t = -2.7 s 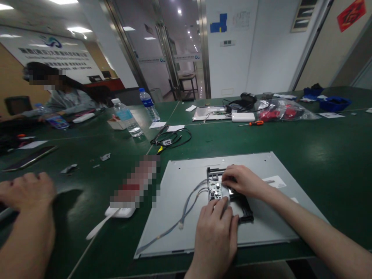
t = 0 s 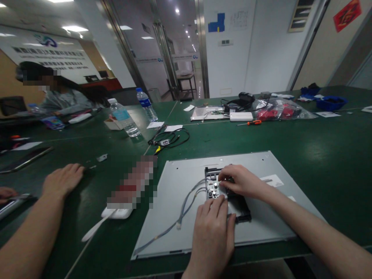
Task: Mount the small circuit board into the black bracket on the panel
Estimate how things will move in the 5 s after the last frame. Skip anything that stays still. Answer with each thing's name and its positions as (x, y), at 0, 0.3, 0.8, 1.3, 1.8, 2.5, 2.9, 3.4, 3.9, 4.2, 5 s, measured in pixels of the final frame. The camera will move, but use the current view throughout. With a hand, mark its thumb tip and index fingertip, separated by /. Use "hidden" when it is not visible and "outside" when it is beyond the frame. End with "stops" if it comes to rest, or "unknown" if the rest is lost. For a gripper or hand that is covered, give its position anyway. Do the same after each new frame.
left hand: (231, 216)/(232, 203) (231, 217)/(232, 204) (231, 216)/(233, 203) (231, 217)/(233, 204) (232, 216)/(233, 205) (232, 217)/(234, 213) (232, 217)/(235, 212) (233, 218)/(237, 216) (234, 219)/(237, 220) (234, 219)/(237, 222) (234, 219)/(237, 217)
right hand: (223, 183)/(220, 184) (224, 183)/(219, 184) (223, 181)/(220, 183) (224, 184)/(221, 187) (222, 185)/(221, 188) (220, 185)/(221, 188) (221, 188)/(221, 189) (226, 198)/(222, 191) (227, 200)/(223, 191) (220, 199)/(223, 191) (225, 184)/(219, 183)

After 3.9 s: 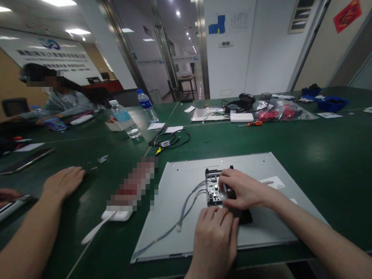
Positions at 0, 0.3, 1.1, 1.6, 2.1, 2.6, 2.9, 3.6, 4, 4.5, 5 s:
left hand: (235, 222)/(238, 223) (235, 222)/(238, 225) (235, 222)/(239, 220) (234, 220)/(237, 216) (232, 219)/(235, 208) (232, 218)/(235, 205) (229, 217)/(235, 208) (228, 216)/(234, 205) stops
right hand: (228, 202)/(223, 193) (221, 201)/(223, 193) (225, 186)/(220, 185) (226, 185)/(221, 188) stops

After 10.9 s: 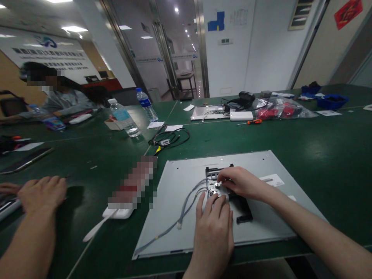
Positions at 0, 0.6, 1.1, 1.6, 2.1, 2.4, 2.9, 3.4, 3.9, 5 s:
left hand: (230, 213)/(235, 205) (233, 216)/(237, 210) (234, 217)/(237, 210) (234, 217)/(236, 212) (233, 216)/(236, 212) (232, 216)/(236, 212) (228, 214)/(234, 211) (230, 214)/(234, 211) (230, 213)/(235, 201) (221, 217)/(235, 203)

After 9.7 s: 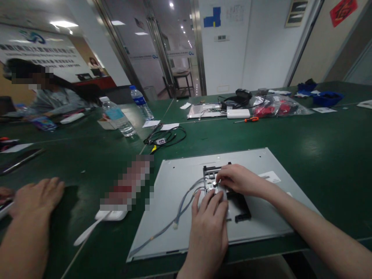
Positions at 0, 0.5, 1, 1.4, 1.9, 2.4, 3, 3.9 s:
left hand: (222, 213)/(232, 205) (219, 213)/(230, 200) (221, 214)/(232, 198) (222, 214)/(231, 197) (226, 211)/(232, 198) (230, 213)/(233, 204) (230, 215)/(234, 205) (224, 212)/(230, 202)

